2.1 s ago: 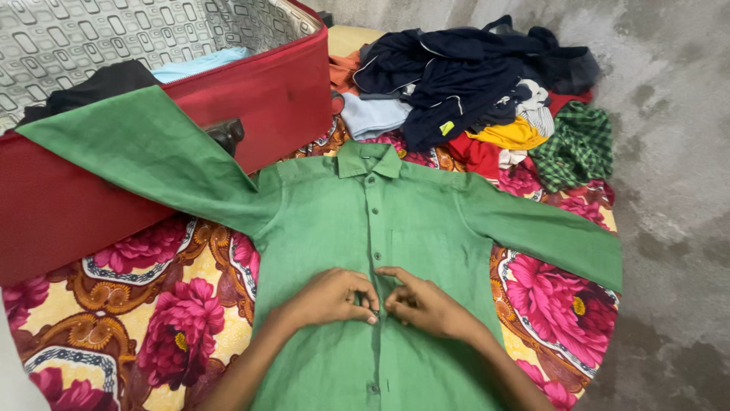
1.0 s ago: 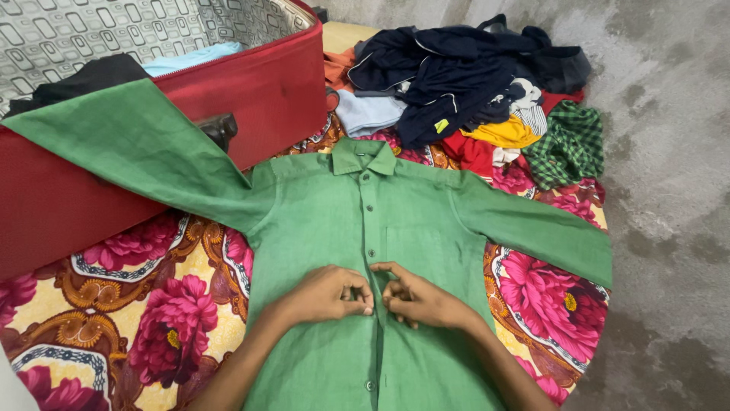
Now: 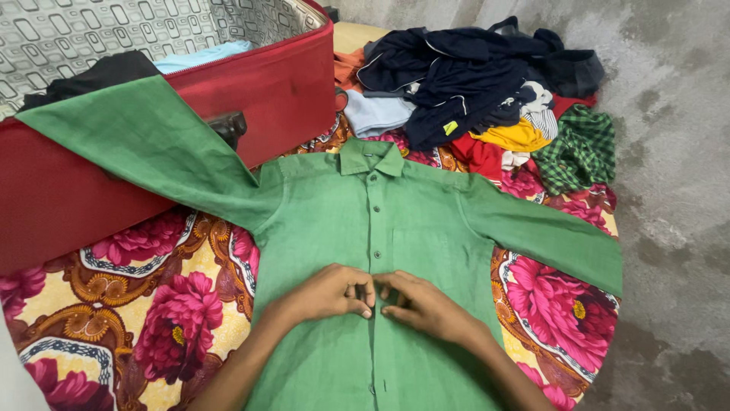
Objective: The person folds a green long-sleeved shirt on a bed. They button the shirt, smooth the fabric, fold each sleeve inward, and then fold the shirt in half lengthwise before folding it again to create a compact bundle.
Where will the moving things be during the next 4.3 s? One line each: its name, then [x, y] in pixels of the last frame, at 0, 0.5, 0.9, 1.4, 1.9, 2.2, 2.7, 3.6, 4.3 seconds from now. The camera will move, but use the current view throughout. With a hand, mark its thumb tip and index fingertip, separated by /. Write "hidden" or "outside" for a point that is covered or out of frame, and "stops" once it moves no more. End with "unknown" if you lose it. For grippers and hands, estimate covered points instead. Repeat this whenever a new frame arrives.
left hand: [367, 316]/[368, 304] [366, 312]/[374, 303] [369, 304]/[372, 299] [366, 300]/[372, 295] [369, 318]/[368, 300] [368, 309]/[370, 296] [370, 296]/[371, 289] [369, 298]/[373, 286] [373, 304]/[381, 296]
right hand: [383, 313]/[370, 279] [381, 309]/[374, 269] [384, 309]/[376, 270] [383, 303]/[380, 270] [381, 305]/[391, 293] [383, 301]/[385, 291] [384, 293]/[386, 293] [389, 303]/[394, 296] [394, 305]/[399, 298]

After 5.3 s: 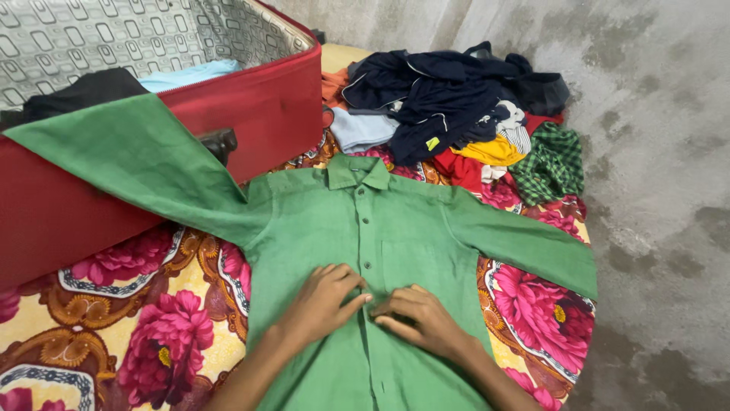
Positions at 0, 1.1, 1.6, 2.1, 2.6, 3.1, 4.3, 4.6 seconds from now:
green long-sleeved shirt: [367, 283] [364, 286] [368, 277] [370, 273] [368, 264] [365, 259] [371, 272] [371, 270]
left hand: [367, 300]/[362, 286] [338, 223]/[353, 207] [336, 184]/[348, 176] [330, 167]/[341, 159] [345, 172]/[339, 141] [354, 219]/[349, 189] [364, 351]/[359, 337] [364, 361]/[351, 345]
right hand: [381, 326]/[378, 315] [380, 207]/[370, 187] [373, 182]/[367, 174] [370, 164]/[375, 159] [367, 170]/[369, 155] [364, 237]/[366, 207] [369, 341]/[384, 341] [370, 383]/[389, 370]

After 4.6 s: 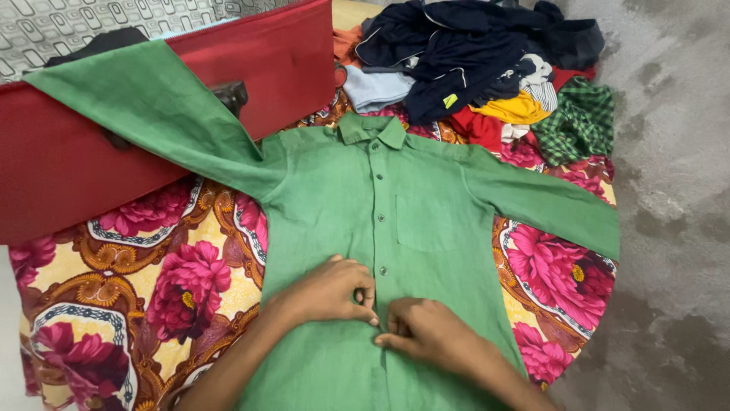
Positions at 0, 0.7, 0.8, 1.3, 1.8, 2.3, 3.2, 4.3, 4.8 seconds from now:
left hand: [372, 324]/[360, 308] [376, 344]/[380, 335] [381, 342]/[385, 335] [382, 339]/[375, 323] [382, 331]/[378, 317] [382, 333]/[385, 318] [387, 315]/[387, 309] [387, 311]/[388, 304] [335, 164]/[335, 158]
right hand: [378, 345]/[397, 333] [406, 333]/[407, 335] [405, 335]/[403, 335] [406, 333]/[403, 336] [396, 342]/[398, 326] [397, 341]/[403, 326] [403, 317]/[404, 309] [408, 311]/[411, 305] [416, 192]/[414, 184]

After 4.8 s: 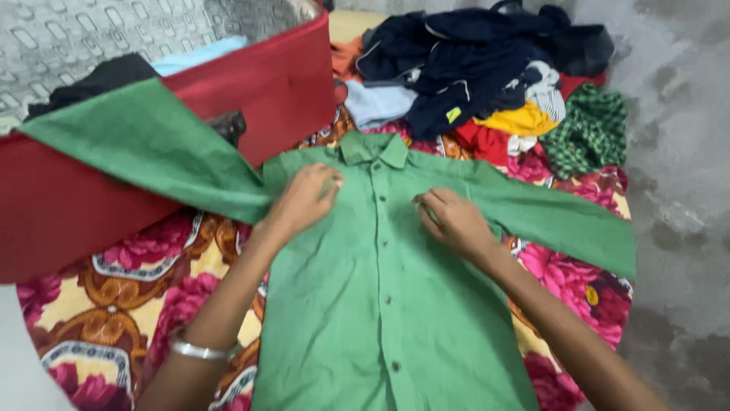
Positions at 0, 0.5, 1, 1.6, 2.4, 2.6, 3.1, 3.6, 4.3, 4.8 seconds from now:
green long-sleeved shirt: [384, 261] [377, 270] [396, 227] [393, 226] [397, 255] stops
left hand: [336, 187]/[336, 179] [325, 147]/[323, 143] [339, 88]/[328, 88] [364, 129]/[339, 100] [394, 314]/[395, 305] [387, 341]/[386, 323] [386, 364]/[384, 348] [388, 379]/[396, 366] [393, 385]/[394, 373] [388, 383]/[395, 375]
right hand: [421, 213]/[419, 204] [433, 177]/[436, 169] [474, 122]/[482, 116] [443, 132]/[454, 132] [399, 304]/[399, 286] [403, 337]/[396, 308] [410, 374]/[406, 345] [415, 368]/[410, 355] [415, 386]/[411, 367] [418, 371]/[413, 361]

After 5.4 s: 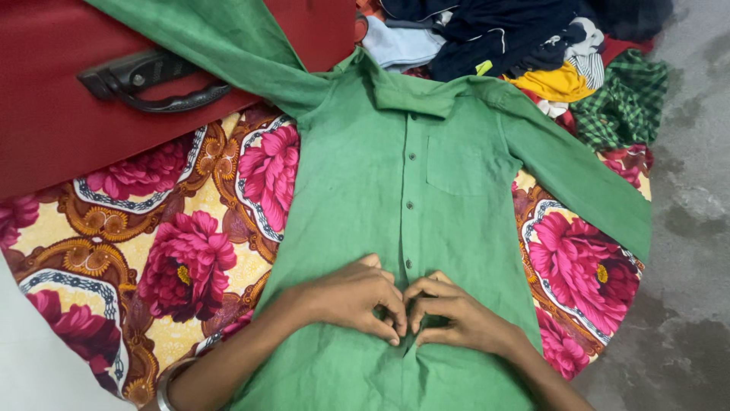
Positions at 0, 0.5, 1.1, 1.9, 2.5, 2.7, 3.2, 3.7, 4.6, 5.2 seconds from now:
left hand: [390, 349]/[397, 338] [393, 337]/[396, 329] [395, 344]/[399, 330] [396, 342]/[402, 326] [398, 331]/[398, 325] [406, 323]/[412, 306] [403, 319]/[407, 320] [401, 320]/[419, 305] [395, 339]/[404, 324] outside
right hand: [418, 346]/[420, 331] [413, 333]/[411, 319] [420, 337]/[417, 330] [416, 341]/[414, 331] [415, 330]/[413, 291] [420, 324]/[416, 278] [422, 321]/[412, 293] [422, 324]/[410, 293] [419, 328]/[411, 284] outside

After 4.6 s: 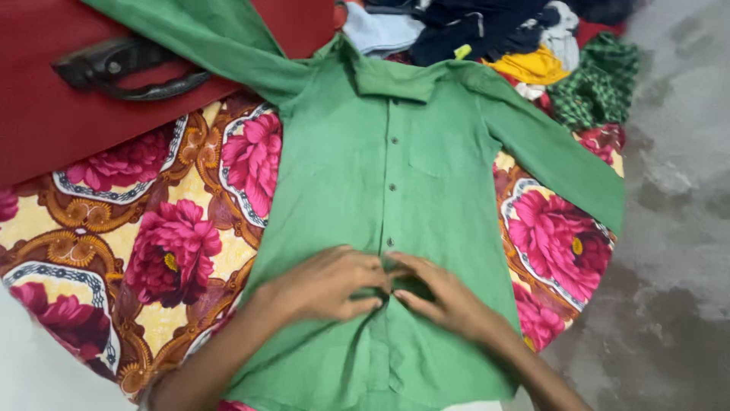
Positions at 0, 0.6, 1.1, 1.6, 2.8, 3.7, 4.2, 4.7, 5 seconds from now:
green long-sleeved shirt: [391, 205] [385, 201] [377, 199] [379, 197] [382, 214] [411, 150] [290, 70] [386, 152] [388, 159]
left hand: [377, 308]/[385, 294] outside/[348, 398] outside/[364, 386] [345, 393]/[369, 382] [208, 106]/[209, 92] outside outside outside outside
right hand: [401, 299]/[393, 257] [421, 410]/[428, 395] [398, 404]/[397, 384] [452, 389]/[456, 358] [394, 174]/[397, 167] [318, 71]/[318, 36] [288, 106]/[290, 87] [279, 111]/[282, 87] [280, 113]/[284, 88]

